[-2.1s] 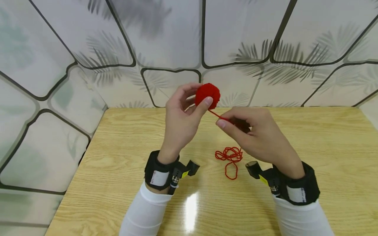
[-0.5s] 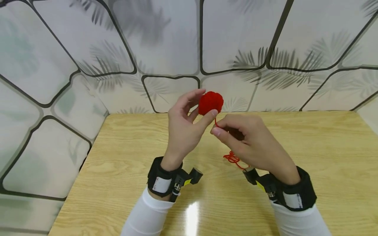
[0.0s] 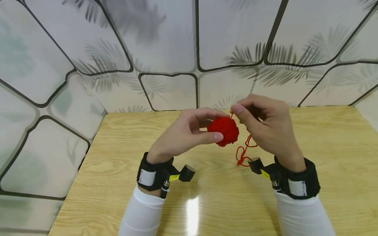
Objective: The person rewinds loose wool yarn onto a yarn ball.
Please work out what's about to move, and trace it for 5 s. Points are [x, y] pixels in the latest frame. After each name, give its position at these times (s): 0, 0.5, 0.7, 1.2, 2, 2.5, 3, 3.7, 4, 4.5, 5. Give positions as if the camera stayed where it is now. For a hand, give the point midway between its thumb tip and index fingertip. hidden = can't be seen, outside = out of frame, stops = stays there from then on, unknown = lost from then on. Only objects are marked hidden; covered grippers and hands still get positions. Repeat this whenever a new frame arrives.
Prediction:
red yarn ball with loose strand: [224, 131] [211, 102] [203, 95] [210, 111] [213, 109] [207, 105] [205, 106] [198, 97] [193, 93] [191, 91] [218, 115]
left hand: [224, 126] [207, 99] [200, 94] [213, 107] [208, 106] [201, 100] [201, 101] [197, 93] [189, 90] [191, 91] [218, 114]
right hand: [231, 113] [219, 115] [214, 125] [227, 119] [223, 114] [224, 112] [218, 112] [211, 122] [215, 119] [214, 122] [231, 112]

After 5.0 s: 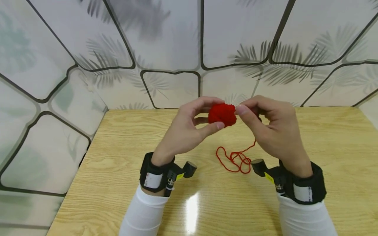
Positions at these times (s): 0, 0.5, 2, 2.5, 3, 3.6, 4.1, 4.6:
red yarn ball with loose strand: [223, 115] [231, 114] [235, 137] [235, 127] [236, 128] [215, 102] [211, 101] [210, 103]
left hand: [223, 114] [226, 112] [236, 134] [233, 125] [233, 126] [215, 99] [212, 96] [214, 99]
right hand: [237, 112] [234, 107] [239, 112] [239, 106] [237, 108] [230, 113] [229, 117] [226, 119]

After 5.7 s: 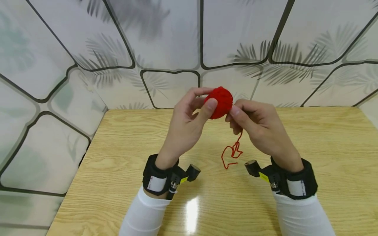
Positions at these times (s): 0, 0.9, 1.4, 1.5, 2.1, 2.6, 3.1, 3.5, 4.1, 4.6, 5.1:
red yarn ball with loose strand: [219, 103] [220, 101] [220, 100] [220, 98] [219, 98] [223, 103] [218, 106] [218, 109] [208, 101] [207, 103] [217, 95]
left hand: [216, 98] [227, 105] [225, 102] [223, 100] [219, 99] [218, 104] [219, 106] [224, 107] [209, 97] [212, 93] [215, 95]
right hand: [230, 118] [230, 115] [231, 116] [232, 116] [234, 115] [235, 113] [233, 112] [228, 112] [225, 111] [219, 116] [227, 108]

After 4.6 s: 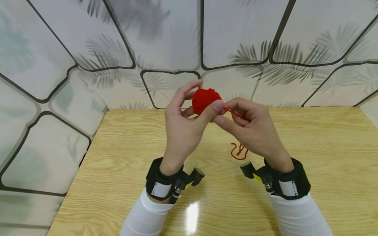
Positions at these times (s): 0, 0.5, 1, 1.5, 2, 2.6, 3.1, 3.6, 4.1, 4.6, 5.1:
red yarn ball with loose strand: [207, 104] [217, 96] [215, 98] [220, 109] [210, 99] [211, 101] [211, 100] [209, 103] [220, 100] [222, 104] [207, 93]
left hand: [212, 94] [215, 96] [216, 99] [218, 104] [209, 101] [212, 97] [205, 94] [208, 99] [209, 97] [216, 102] [205, 95]
right hand: [219, 117] [227, 109] [229, 108] [233, 105] [230, 113] [226, 120] [224, 121] [223, 120] [230, 112] [225, 112] [220, 125]

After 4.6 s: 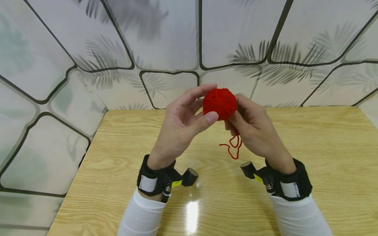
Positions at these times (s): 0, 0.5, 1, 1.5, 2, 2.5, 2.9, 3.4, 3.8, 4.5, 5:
red yarn ball with loose strand: [220, 104] [205, 93] [182, 86] [174, 84] [207, 107] [225, 132] [225, 129] [222, 116] [204, 94] [206, 98] [215, 109]
left hand: [214, 102] [203, 95] [183, 88] [177, 86] [209, 108] [229, 134] [224, 132] [223, 113] [204, 94] [209, 92] [216, 100]
right hand: [223, 112] [218, 124] [221, 130] [233, 129] [265, 108] [259, 100] [255, 93] [232, 102] [216, 117] [228, 109] [237, 97]

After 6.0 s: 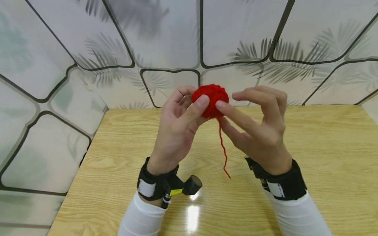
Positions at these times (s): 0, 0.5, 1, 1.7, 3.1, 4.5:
red yarn ball with loose strand: [210, 101] [212, 102] [212, 102] [218, 104] [216, 109] [223, 112]
left hand: [202, 97] [205, 98] [204, 98] [214, 104] [220, 106] [220, 110]
right hand: [222, 111] [213, 120] [210, 122] [216, 119] [234, 97] [234, 99]

